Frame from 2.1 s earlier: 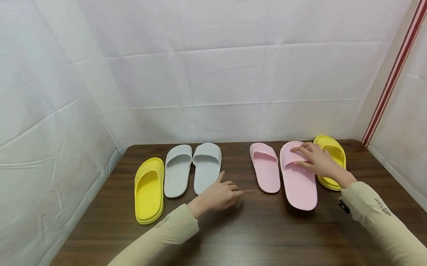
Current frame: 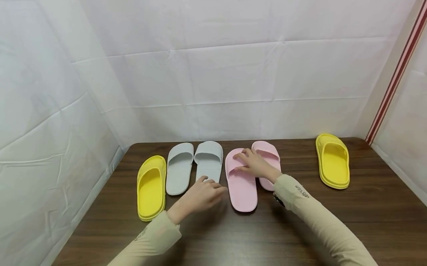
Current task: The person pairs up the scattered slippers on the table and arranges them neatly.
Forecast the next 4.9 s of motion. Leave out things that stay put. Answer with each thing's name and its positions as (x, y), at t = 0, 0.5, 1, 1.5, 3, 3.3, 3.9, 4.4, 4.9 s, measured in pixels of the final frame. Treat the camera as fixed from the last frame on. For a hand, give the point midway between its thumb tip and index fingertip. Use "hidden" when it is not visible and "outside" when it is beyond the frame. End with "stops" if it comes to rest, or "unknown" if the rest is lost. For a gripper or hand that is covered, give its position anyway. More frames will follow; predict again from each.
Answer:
pink slipper: (241, 180) (243, 182) (243, 183) (242, 182) (238, 172) (238, 172) (238, 172) (238, 171) (238, 166)
left hand: (220, 190) (223, 192) (224, 194) (223, 196) (224, 192) (225, 189) (230, 188) (232, 190) (230, 185)
right hand: (230, 162) (232, 165) (242, 167) (234, 170) (242, 164) (252, 170) (260, 178) unknown

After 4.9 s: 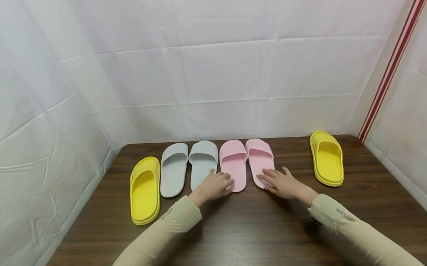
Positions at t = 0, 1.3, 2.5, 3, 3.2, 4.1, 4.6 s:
left hand: (226, 185) (218, 180) (184, 164) (165, 159) (160, 159) (151, 160) (152, 162)

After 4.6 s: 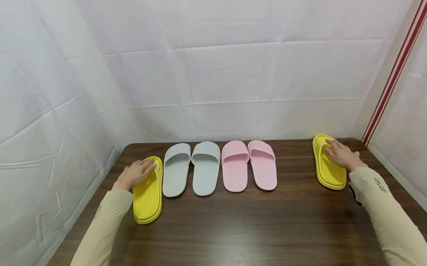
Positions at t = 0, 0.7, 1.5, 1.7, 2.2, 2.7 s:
yellow slipper: (147, 190) (147, 190) (148, 191) (148, 188) (155, 182) (168, 178)
yellow slipper: (330, 162) (331, 164) (332, 167) stops
left hand: (154, 161) (153, 163) (149, 165) (149, 163) (155, 156) (169, 152)

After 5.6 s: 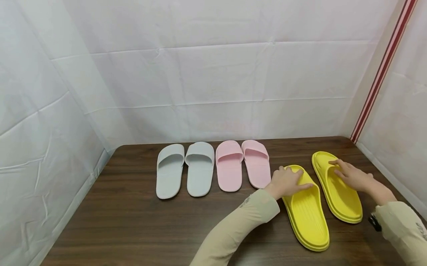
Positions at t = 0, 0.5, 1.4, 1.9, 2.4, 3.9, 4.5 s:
yellow slipper: (304, 206) (305, 207) (303, 205) (301, 203) (295, 192) (287, 168) (285, 162)
yellow slipper: (337, 187) (337, 187) (336, 186) (336, 186) (332, 184) (315, 168) (312, 162)
left hand: (299, 177) (301, 182) (307, 235) (306, 232) (300, 219) (287, 189) (285, 182)
right hand: (320, 164) (330, 173) (335, 213) (336, 214) (332, 209) (312, 187) (309, 181)

